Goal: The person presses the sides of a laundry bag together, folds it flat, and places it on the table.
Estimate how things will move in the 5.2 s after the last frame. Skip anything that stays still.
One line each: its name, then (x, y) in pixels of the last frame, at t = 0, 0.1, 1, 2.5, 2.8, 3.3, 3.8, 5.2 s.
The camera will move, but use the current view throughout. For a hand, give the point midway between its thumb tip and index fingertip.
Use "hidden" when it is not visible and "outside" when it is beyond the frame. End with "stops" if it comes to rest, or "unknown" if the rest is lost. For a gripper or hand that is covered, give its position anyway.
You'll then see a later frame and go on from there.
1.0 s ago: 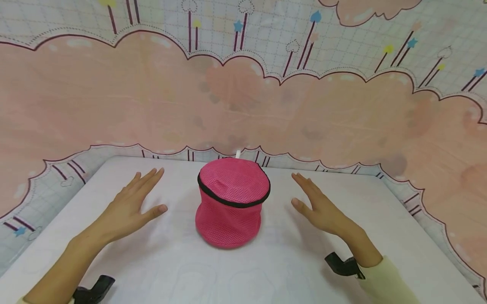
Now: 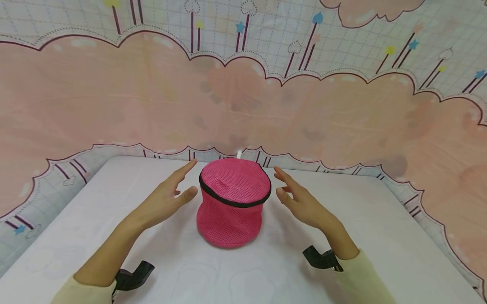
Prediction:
left hand: (193, 175) (196, 176) (211, 180) (218, 191) (219, 194) (219, 194) (221, 198) (222, 200)
right hand: (269, 179) (268, 179) (255, 181) (248, 186) (245, 189) (241, 192) stops

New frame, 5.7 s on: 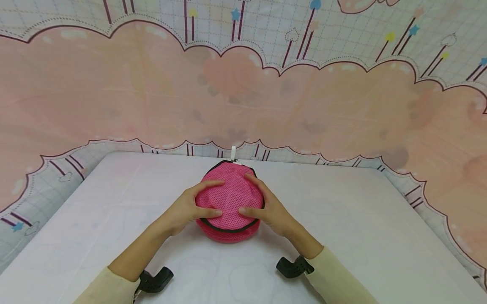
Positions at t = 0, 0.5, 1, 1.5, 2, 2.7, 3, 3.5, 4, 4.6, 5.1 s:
left hand: (218, 196) (218, 197) (218, 201) (217, 202) (217, 202) (211, 187) (221, 200) unknown
right hand: (237, 191) (236, 191) (235, 193) (234, 195) (235, 196) (243, 183) (232, 193) (232, 196) (231, 200) stops

